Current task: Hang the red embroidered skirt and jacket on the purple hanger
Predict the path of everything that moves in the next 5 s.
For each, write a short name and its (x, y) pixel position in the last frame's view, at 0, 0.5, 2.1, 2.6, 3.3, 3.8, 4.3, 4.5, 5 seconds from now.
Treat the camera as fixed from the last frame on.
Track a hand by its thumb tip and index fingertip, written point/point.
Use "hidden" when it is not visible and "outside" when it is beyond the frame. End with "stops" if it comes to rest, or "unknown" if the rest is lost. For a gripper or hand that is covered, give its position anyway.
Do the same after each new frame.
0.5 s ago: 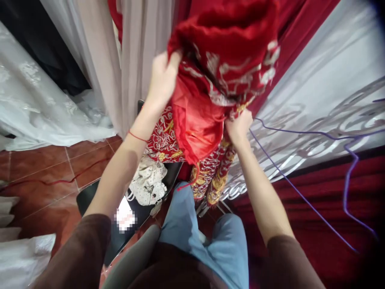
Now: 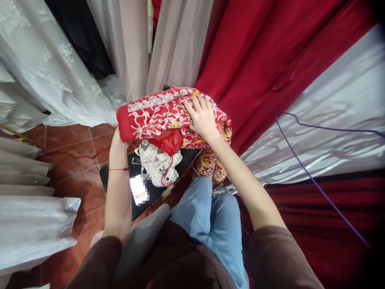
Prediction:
red embroidered skirt: (177, 120) (175, 121) (193, 121) (266, 244) (253, 248) (267, 209) (265, 203) (268, 203) (281, 214)
right hand: (188, 124)/(183, 101) (187, 122)/(184, 98) (236, 110)/(227, 105) (312, 234)/(324, 222) (213, 277)/(205, 256) (321, 283)/(322, 249) (365, 240)/(345, 231) outside/(366, 241) outside

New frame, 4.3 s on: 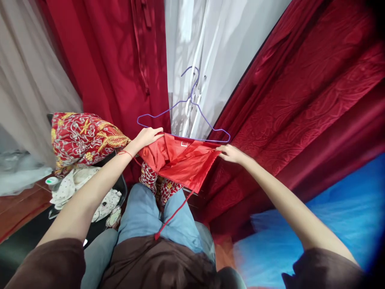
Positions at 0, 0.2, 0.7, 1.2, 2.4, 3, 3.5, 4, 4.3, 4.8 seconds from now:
red embroidered skirt: (176, 165) (176, 163) (181, 164) (183, 164) (171, 164) (173, 166) (168, 159) (165, 153) (167, 151) (172, 151)
purple wire hanger: (186, 118) (186, 118) (186, 118) (186, 118) (179, 113) (179, 114) (176, 112) (172, 108) (178, 109) (183, 113)
left hand: (162, 134)/(161, 131) (161, 134)/(159, 132) (159, 134)/(158, 133) (162, 133)/(160, 132) (154, 131)/(151, 122) (142, 153)/(145, 156) (134, 114)/(130, 118) (124, 88)/(125, 92) (135, 91)/(134, 91) (146, 88)/(142, 88)
right hand: (217, 152)/(214, 154) (220, 149)/(218, 152) (231, 148)/(226, 150) (234, 145)/(231, 147) (204, 129)/(207, 133) (199, 132)/(205, 139) (197, 134)/(202, 141) (189, 132)/(195, 136) (196, 134)/(201, 136) (206, 134)/(210, 134)

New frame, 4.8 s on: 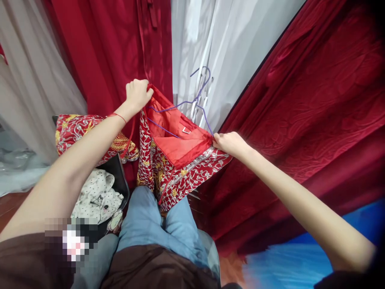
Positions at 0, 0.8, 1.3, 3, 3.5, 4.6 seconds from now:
left hand: (150, 91)/(147, 91) (141, 101)/(141, 101) (154, 118)/(157, 112) (158, 118)/(153, 119) stops
right hand: (212, 139)/(216, 139) (241, 133)/(235, 133) (221, 145)/(214, 131) (177, 112)/(181, 111) unknown

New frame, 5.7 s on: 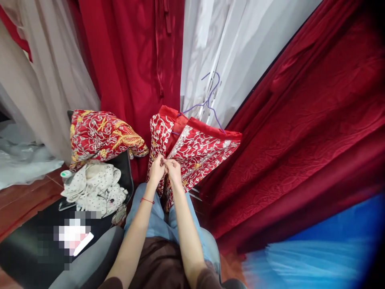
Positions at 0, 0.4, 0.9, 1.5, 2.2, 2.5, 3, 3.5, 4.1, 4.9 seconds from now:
red embroidered skirt: (189, 150) (187, 151) (181, 151) (182, 151) (188, 151) (188, 148) (185, 142) stops
left hand: (165, 163)/(165, 163) (167, 164)/(167, 164) (166, 165)/(167, 167) (164, 162)/(166, 161) (168, 101)/(166, 109) (171, 104)/(167, 111) (157, 97)/(157, 105) (159, 113)/(161, 116) (159, 115)/(161, 114) (170, 135)/(169, 139)
right hand: (166, 160)/(167, 164) (169, 149)/(168, 153) (175, 128)/(173, 129) (173, 122)/(174, 127) (230, 143)/(230, 137) (230, 142)/(226, 142) (225, 123)/(224, 125) (199, 121)/(199, 115) (176, 129)/(177, 130) (173, 131)/(174, 135)

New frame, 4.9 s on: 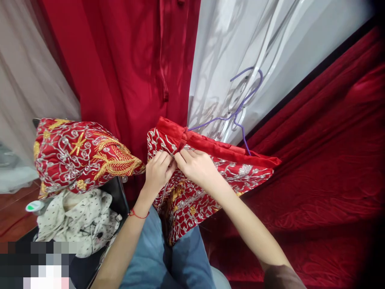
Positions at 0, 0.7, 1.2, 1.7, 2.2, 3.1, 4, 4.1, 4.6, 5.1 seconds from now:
red embroidered skirt: (199, 177) (198, 174) (198, 174) (201, 185) (211, 175) (200, 181) (210, 187) (211, 182) (203, 171) (206, 170)
left hand: (175, 159)/(173, 164) (174, 153)/(173, 157) (171, 158)/(173, 159) (171, 161)/(172, 161) (166, 165)/(174, 170) (160, 189)/(164, 193) unknown
right hand: (180, 157)/(181, 162) (182, 145)/(181, 149) (181, 129)/(186, 119) (175, 138)/(170, 137) (165, 199)/(157, 202) (228, 207)/(234, 208) (243, 185)/(247, 190) (237, 185)/(248, 191) (187, 198)/(184, 196) (190, 200)/(183, 203)

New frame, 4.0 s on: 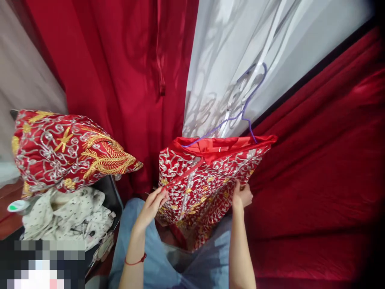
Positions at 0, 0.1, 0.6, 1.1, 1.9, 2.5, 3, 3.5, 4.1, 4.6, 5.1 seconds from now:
red embroidered skirt: (205, 183) (206, 179) (198, 168) (201, 168) (202, 171) (209, 170) (205, 169) (209, 164) (208, 163) (207, 164) (205, 168)
right hand: (236, 181)/(240, 186) (231, 182)/(241, 187) (182, 196)/(179, 193) (185, 198)/(178, 200) (174, 203)/(172, 209) (178, 205)/(174, 208) (181, 210)/(173, 210) (186, 182)/(185, 180) (186, 184)/(182, 179) (182, 200)/(178, 196) (241, 174)/(239, 172)

